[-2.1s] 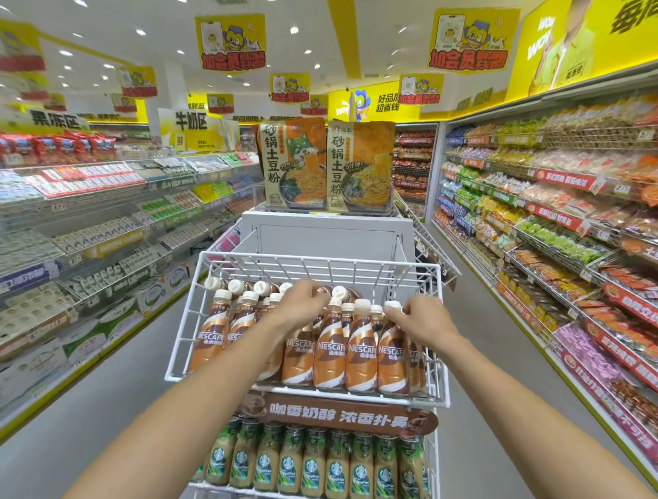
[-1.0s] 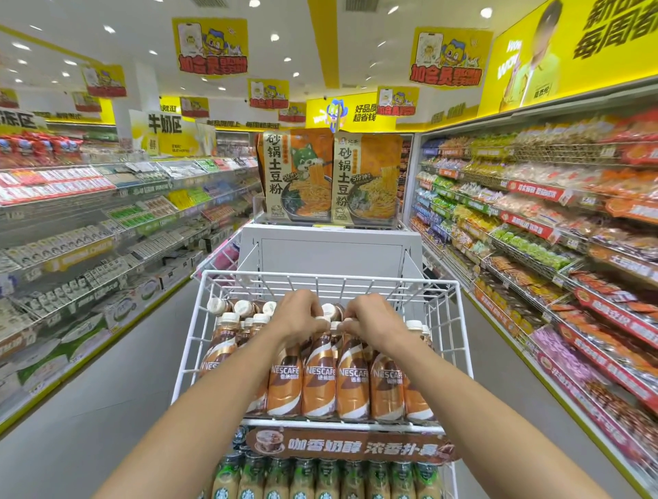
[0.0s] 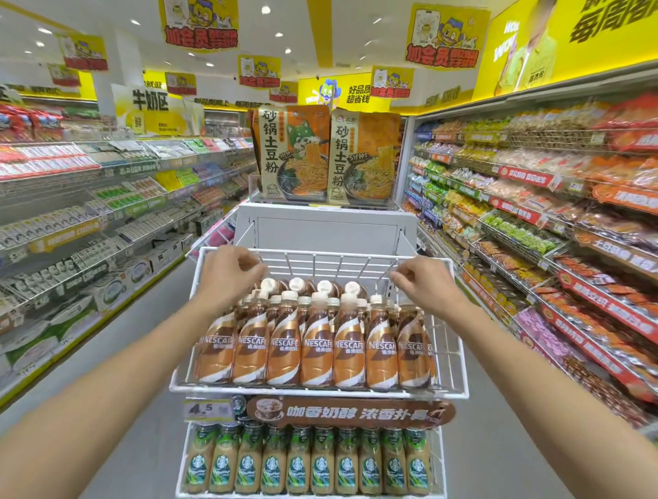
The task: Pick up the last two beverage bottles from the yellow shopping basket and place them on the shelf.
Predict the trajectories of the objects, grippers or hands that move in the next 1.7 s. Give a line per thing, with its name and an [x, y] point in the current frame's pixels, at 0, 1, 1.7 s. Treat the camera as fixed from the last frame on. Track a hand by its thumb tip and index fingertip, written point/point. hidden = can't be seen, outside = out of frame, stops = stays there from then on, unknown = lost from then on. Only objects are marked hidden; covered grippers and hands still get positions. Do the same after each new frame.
left hand: [264, 266]/[259, 269] [233, 302]/[222, 315] [233, 285]/[212, 296]
right hand: [390, 273]/[405, 288] [401, 303]/[419, 314] [401, 295]/[422, 305]

